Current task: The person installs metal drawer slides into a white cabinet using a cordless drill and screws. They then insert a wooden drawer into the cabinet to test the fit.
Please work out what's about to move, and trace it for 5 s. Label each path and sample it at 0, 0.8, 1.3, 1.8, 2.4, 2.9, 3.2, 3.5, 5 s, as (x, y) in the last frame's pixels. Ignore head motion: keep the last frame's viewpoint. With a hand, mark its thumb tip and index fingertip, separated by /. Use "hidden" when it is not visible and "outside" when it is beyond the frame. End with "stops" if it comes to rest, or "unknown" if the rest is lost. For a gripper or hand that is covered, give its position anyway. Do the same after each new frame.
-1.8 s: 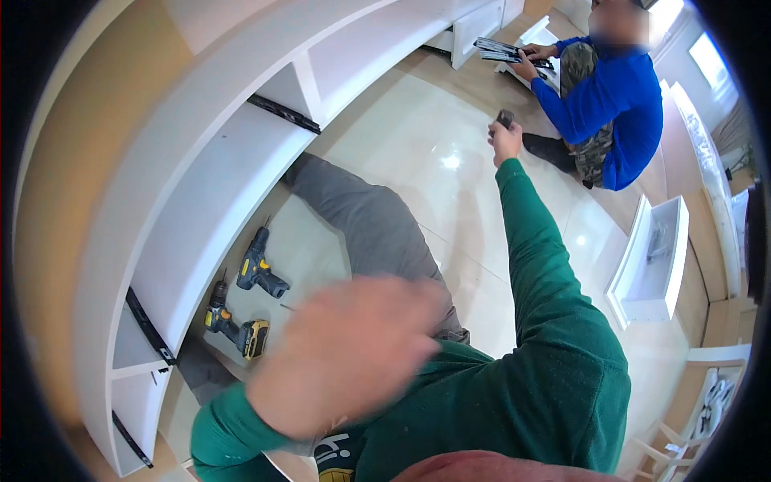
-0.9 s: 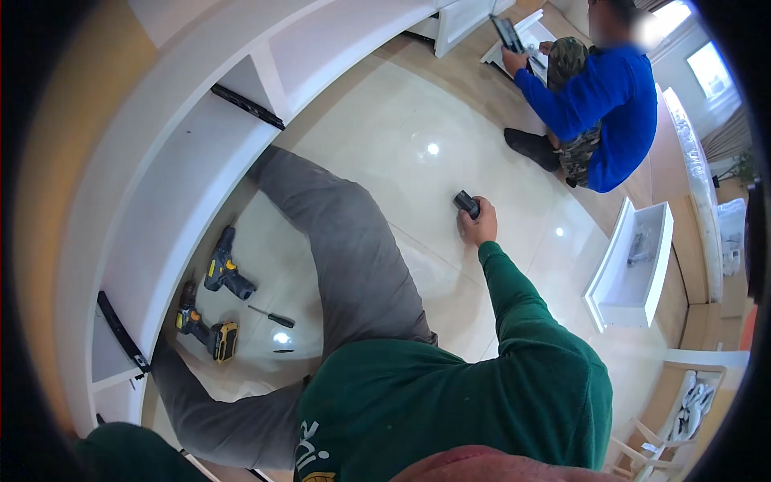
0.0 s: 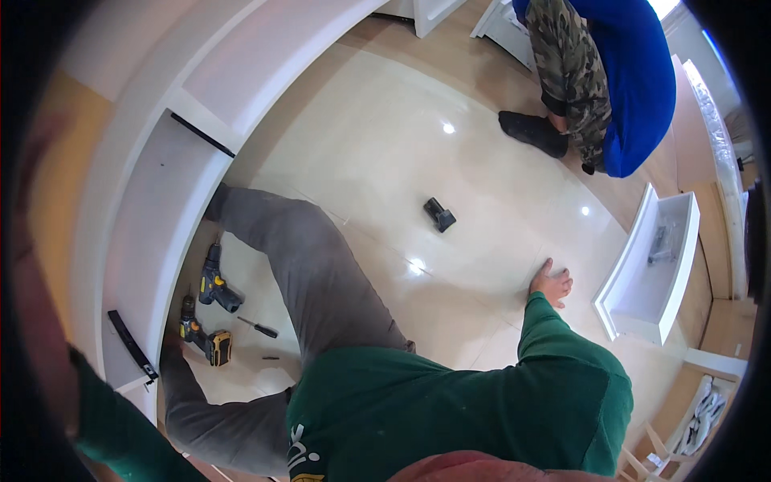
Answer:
left hand: (171, 278)/(148, 109) (297, 273)/(294, 235) (361, 232)/(362, 204) (369, 218)/(366, 174) (419, 70)/(417, 35) (202, 278)/(199, 243) (186, 277)/(179, 256) (191, 277)/(183, 253) (105, 347)/(87, 314)

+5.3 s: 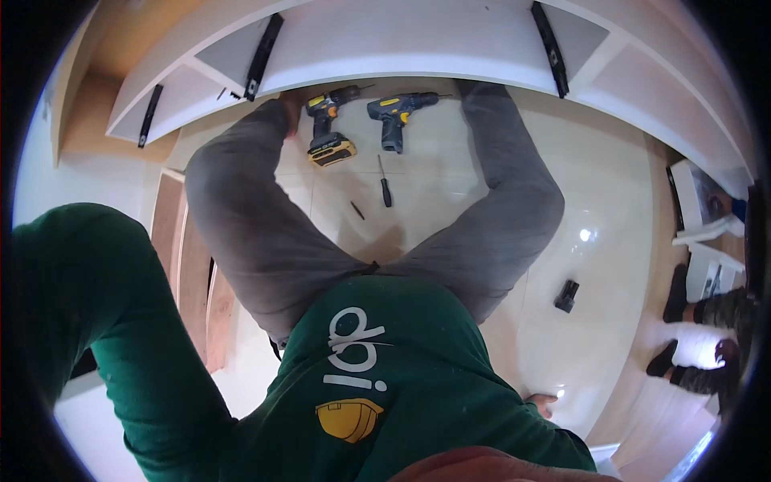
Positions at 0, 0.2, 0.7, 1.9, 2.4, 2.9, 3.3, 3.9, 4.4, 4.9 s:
packaged drawer slides: hidden hidden hidden (641, 277) (567, 212) hidden hidden hidden hidden hidden
plywood drawer box: (176, 247) (176, 247) (176, 247) (176, 247) (176, 247) (176, 247) (176, 247) (176, 247) (176, 247) (190, 263)
right hand: (561, 392)/(552, 411) (564, 387)/(560, 403) (658, 244)/(665, 257) (643, 251)/(634, 246) (544, 224)/(551, 225) (530, 218)/(538, 212) (553, 200)/(564, 195) (550, 178)/(564, 177) (548, 89)/(558, 94) (313, 88)/(311, 79)

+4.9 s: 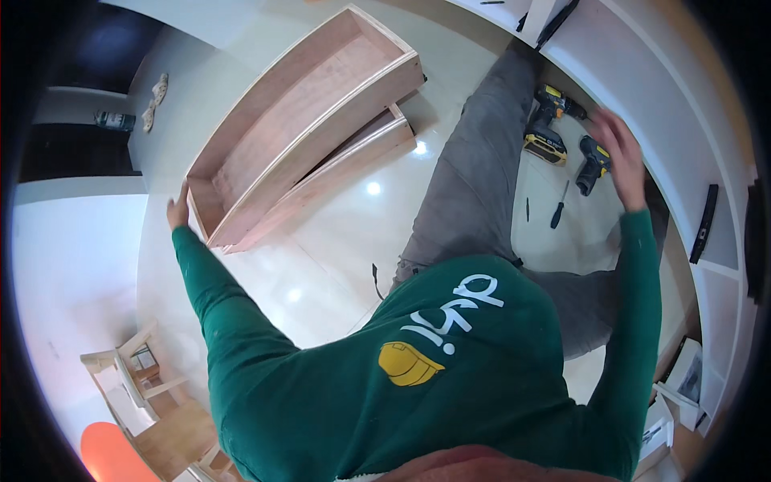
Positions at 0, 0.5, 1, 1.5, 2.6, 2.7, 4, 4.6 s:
plywood drawer box: (295, 120) (302, 117) (423, 118) (626, 244) (643, 242) (643, 242) (623, 191) (635, 202)
left hand: (187, 182)/(173, 196) (207, 220)/(212, 219) (186, 199)/(191, 185) (389, 62)/(401, 46) (374, 23)/(386, 14) (376, 25)/(388, 16) (436, 31)/(444, 28) (520, 127)/(517, 80)
right hand: (604, 127)/(599, 109) (395, 56)/(405, 53) (587, 208)/(604, 178) (654, 354)/(667, 347) (658, 351)/(673, 351) (658, 351)/(672, 351) (665, 357)/(674, 342) (681, 376)/(687, 358)

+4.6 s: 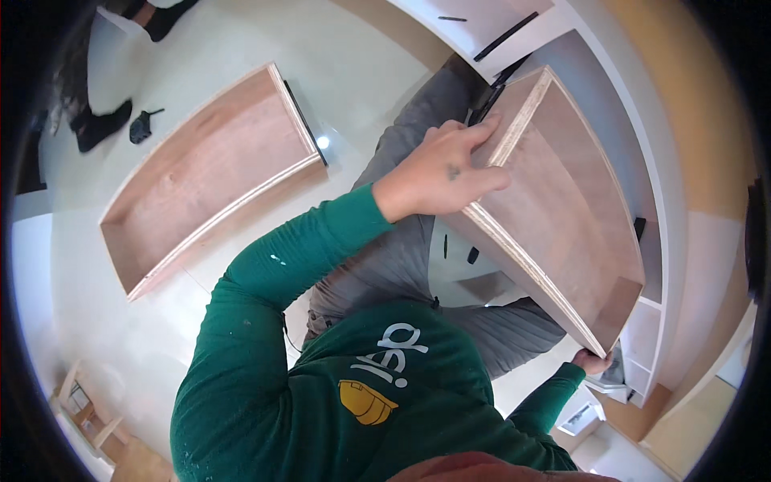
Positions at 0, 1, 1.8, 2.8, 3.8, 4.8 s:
plywood drawer box: (557, 214) (555, 212) (569, 181) (583, 214) (595, 226) (589, 189)
left hand: (499, 178)/(490, 118) (497, 158)/(495, 105) (514, 60)/(519, 65) (460, 54)/(482, 76) (496, 44)/(500, 59) (546, 121)/(534, 106)
right hand: (610, 351)/(613, 336) (611, 350)/(614, 335) (623, 326)/(623, 314) (610, 337)/(616, 321) (619, 317)/(625, 306) (617, 252)/(609, 257)

